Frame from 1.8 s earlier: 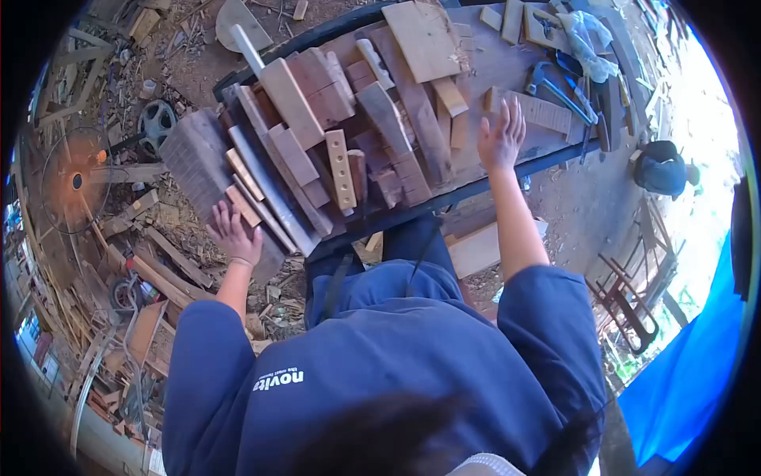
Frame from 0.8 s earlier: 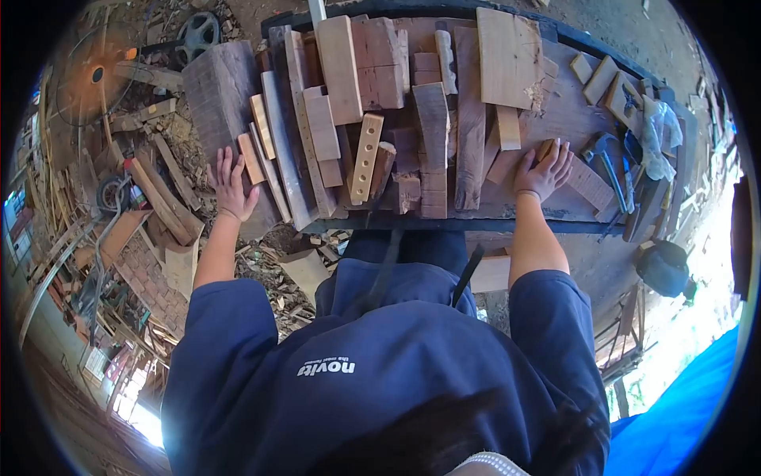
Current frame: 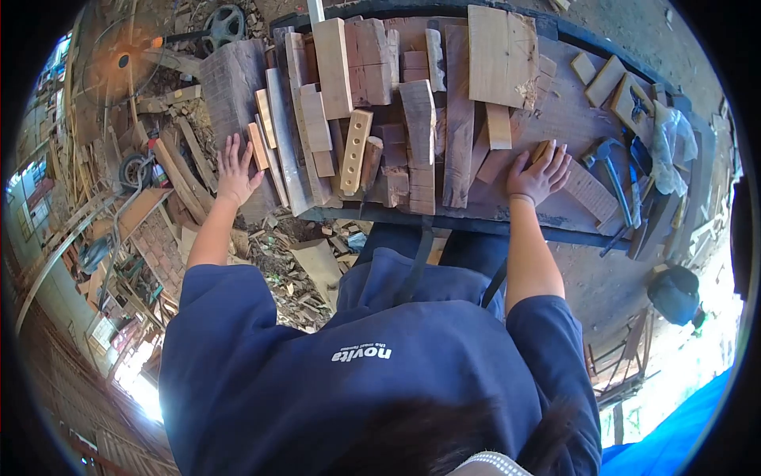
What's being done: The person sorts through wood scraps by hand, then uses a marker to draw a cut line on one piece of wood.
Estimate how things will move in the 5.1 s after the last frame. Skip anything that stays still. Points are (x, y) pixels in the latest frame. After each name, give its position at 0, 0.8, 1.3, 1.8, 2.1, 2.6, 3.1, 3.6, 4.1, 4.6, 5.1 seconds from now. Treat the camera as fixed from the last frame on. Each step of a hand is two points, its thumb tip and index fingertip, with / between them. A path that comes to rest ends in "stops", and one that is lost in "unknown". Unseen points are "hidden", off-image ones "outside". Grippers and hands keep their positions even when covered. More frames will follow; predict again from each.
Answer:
tapered rough wood block: (419, 121) (424, 121) (406, 178) (360, 232) (412, 217) (575, 195) (568, 169) (591, 184) (596, 189) (596, 189) (569, 149)
flat reddish-brown board: (586, 189) (586, 189) (586, 189) (556, 176) (424, 126) (437, 151) stops
chisel with long brown handle: hidden hidden hidden hidden hidden (656, 230) (640, 226) (626, 254) (602, 240) (595, 260) (568, 166)
left hand: (260, 168)/(251, 140) (435, 148)/(422, 130) (377, 207)/(399, 188) (340, 253)/(353, 235) (400, 251)/(400, 211) (564, 215)/(554, 199) (553, 172)/(543, 156) (569, 190)/(562, 169) (599, 254)/(615, 239) (604, 248)/(610, 239) (589, 154)/(585, 145)
right hand: (525, 151)/(555, 140) (528, 154)/(555, 142) (530, 158)/(561, 143) (542, 193)/(571, 179) (435, 168)/(462, 151) (643, 237)/(650, 235) (632, 238)/(640, 237) (626, 278)/(629, 259) (606, 266)/(612, 245) (593, 211)/(599, 189) (563, 170)/(573, 162)

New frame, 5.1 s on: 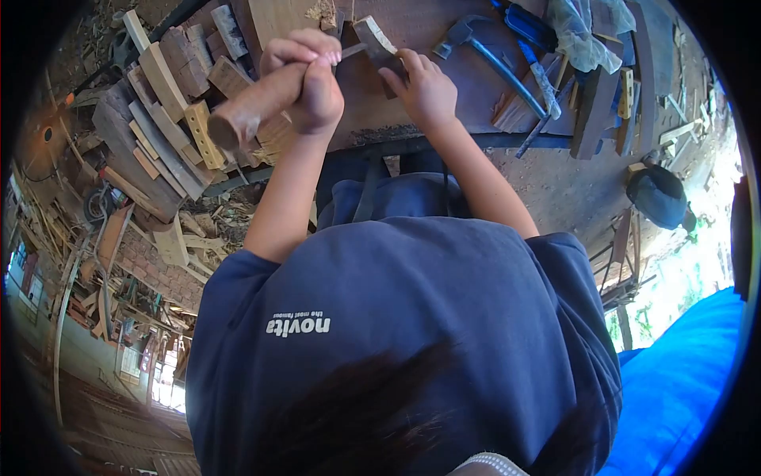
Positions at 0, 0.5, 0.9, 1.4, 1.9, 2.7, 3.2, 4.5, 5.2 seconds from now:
tapered rough wood block: (380, 48) (342, 43) stops
chisel with long brown handle: (279, 92) (326, 51) (362, 70) (335, 90) (364, 66) (395, 74) (417, 3) (530, 85) (509, 112)
blue-handled claw hammer: (492, 61) (485, 52) (483, 64) (478, 85) (475, 138) (540, 128) (654, 203) (650, 205) (567, 280)
left hand: (321, 56)/(302, 53) (366, 39)/(353, 28) (402, 50)/(391, 43) (375, 65)/(364, 66) (387, 68)/(364, 66) (406, 83)/(380, 74) (428, 0)/outside (524, 104)/(528, 80) (508, 128)/(507, 106)
right hand: (390, 73)/(403, 59) (495, 83)/(506, 66) (500, 92)/(501, 73) (484, 119)/(483, 105) (447, 229)/(461, 150) (499, 205)/(508, 166) (586, 211)/(602, 204) (624, 248)/(600, 225) (548, 308)/(524, 275)

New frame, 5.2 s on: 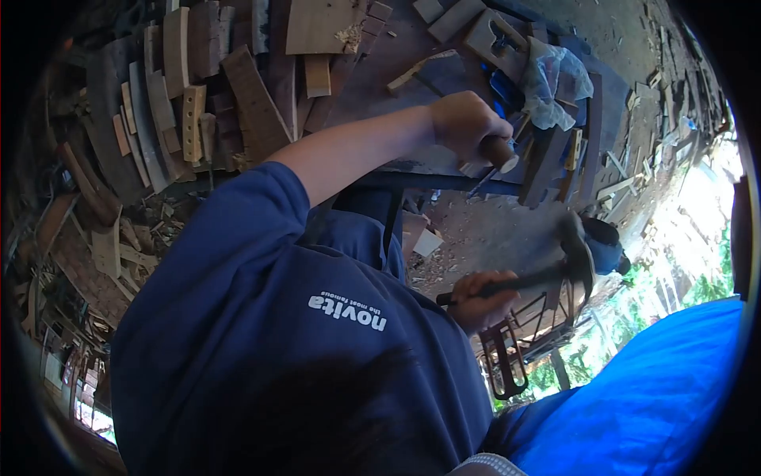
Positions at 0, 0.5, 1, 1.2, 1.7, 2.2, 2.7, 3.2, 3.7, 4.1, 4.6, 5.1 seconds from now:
tapered rough wood block: (426, 73) (426, 73) (426, 73) (426, 73) (426, 73) (426, 73) (426, 73) (426, 73) (444, 111) (423, 94) (361, 63) (170, 103)
chisel with long brown handle: (495, 149) (482, 124) (501, 148) (502, 145) (507, 132) (515, 126) (515, 106) (507, 168) (410, 102) (377, 86) (300, 128) (176, 185)
blue-handled claw hammer: (537, 280) (500, 217) (573, 276) (569, 274) (562, 266) (561, 259) (555, 229) (578, 251) (536, 230) (523, 226) (448, 192) (420, 182)
left hand: (492, 161)/(495, 144) (489, 137)/(485, 121) (499, 156)/(502, 139) (499, 153)/(503, 137) (506, 146)/(508, 124) (512, 138)/(514, 120) (510, 124)/(516, 107) (499, 169)/(504, 155) (406, 116)/(403, 93) (400, 103)/(372, 104) (333, 81)/(323, 100) (161, 142)/(168, 151)
right hand: (528, 299)/(503, 277) (493, 252)/(464, 252) (565, 296)/(531, 273) (558, 292)/(526, 270) (552, 284)/(521, 265) (550, 277)/(517, 259) (536, 243)/(509, 237) (571, 267)/(538, 256) (524, 248)/(502, 252) (510, 247)/(488, 252) (454, 200)/(451, 211) (427, 174)/(433, 186)

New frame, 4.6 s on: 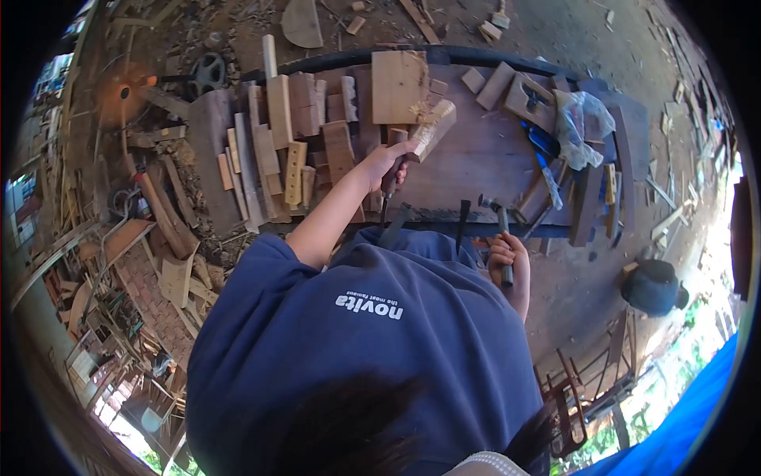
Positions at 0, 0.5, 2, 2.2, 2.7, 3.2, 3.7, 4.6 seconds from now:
tapered rough wood block: (432, 131) (283, 151) (316, 180) stops
chisel with long brown handle: (391, 178) (288, 214) (283, 204) (259, 195) (259, 195) (255, 195) (245, 210) (247, 206)
blue-handled claw hammer: (503, 226) (482, 224) (471, 222) (469, 221) (470, 220) (471, 220) (471, 219) (465, 228)
left hand: (414, 144)/(407, 159) (280, 177)/(283, 187) (290, 205)/(279, 200) (270, 195)/(254, 194) (267, 201)/(259, 193) (264, 205)/(254, 194) (255, 212)/(238, 213) (262, 210)/(254, 211)
right hand: (508, 232)/(507, 241) (488, 218)/(492, 226) (483, 221)/(486, 229) (482, 220)/(485, 228) (483, 218)/(488, 225) (484, 217)/(486, 226) (483, 218)/(487, 228) (464, 222)/(466, 233)

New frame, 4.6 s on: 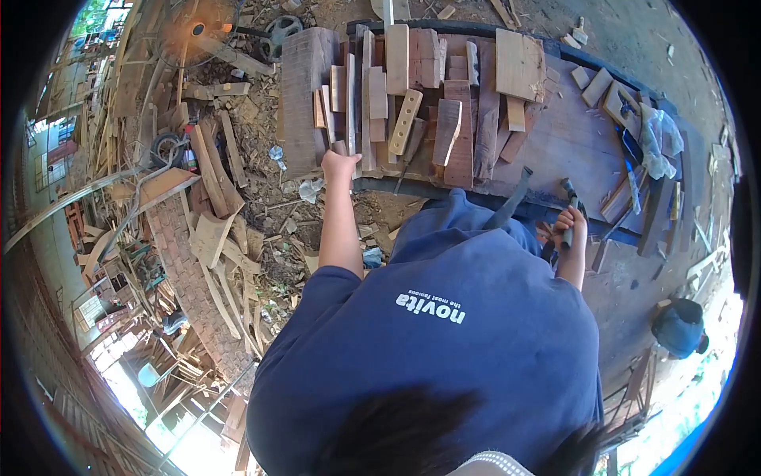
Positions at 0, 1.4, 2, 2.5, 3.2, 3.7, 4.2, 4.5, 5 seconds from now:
chisel with long brown handle: (339, 149) (416, 145) (320, 156) (401, 151) (422, 150) (424, 150) (351, 193) (343, 230) (348, 240)
blue-handled claw hammer: (571, 209) (556, 202) (559, 205) (563, 209) (561, 213) (564, 211) (560, 196) (472, 126) (403, 121)
long gray plank: (351, 105) (432, 109) (432, 107) (432, 107) (434, 63) (430, 61) (309, 108) (304, 149) (352, 145)
short gray plank: (328, 117) (328, 117) (327, 127) (425, 124) (431, 121) (432, 118) (338, 160) (330, 198) (352, 204)
left hand: (357, 156)/(344, 157) (427, 153)/(417, 144) (329, 159)/(320, 160) (416, 159)/(408, 155) (442, 158)/(417, 152) (444, 160)/(420, 156) (372, 193)/(348, 187) (357, 227)/(333, 225) (362, 244)/(334, 234)
right hand: (569, 204)/(572, 215) (552, 192)/(556, 201) (556, 199)/(558, 207) (559, 208)/(560, 216) (553, 211)/(553, 217) (554, 215)/(554, 221) (542, 206)/(543, 210) (464, 150)/(468, 154) (404, 145)/(407, 144)

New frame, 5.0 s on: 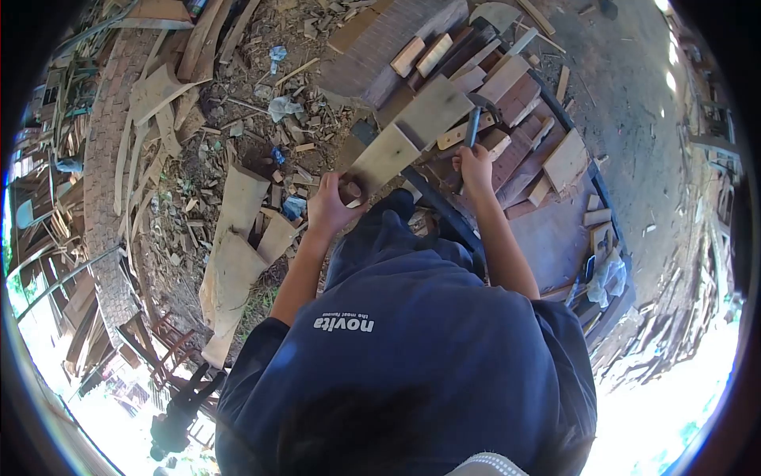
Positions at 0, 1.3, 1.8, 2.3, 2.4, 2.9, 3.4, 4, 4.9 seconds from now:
chisel with long brown handle: (350, 190) (483, 116) (473, 115) stops
blue-handled claw hammer: (472, 129) (465, 145) stops
long gray plank: (430, 113) (542, 267) (547, 277) stops
short gray plank: (384, 161) (533, 237) (538, 253) stops
translucent plastic bag: (606, 278) (606, 278) (608, 276) (605, 274) (611, 271) (609, 262) (610, 258) (604, 265) (607, 291)
left hand: (366, 205)/(342, 176) (506, 139)/(507, 114) (551, 242)/(566, 231) (546, 240)/(557, 232) stops
right hand: (462, 148)/(462, 149) (548, 264)/(529, 264) (619, 284)/(618, 286) (627, 264)/(626, 261) (631, 259)/(631, 256) (609, 264)/(615, 264) (622, 275)/(623, 272) (613, 275)/(617, 273) (606, 316)/(611, 322)

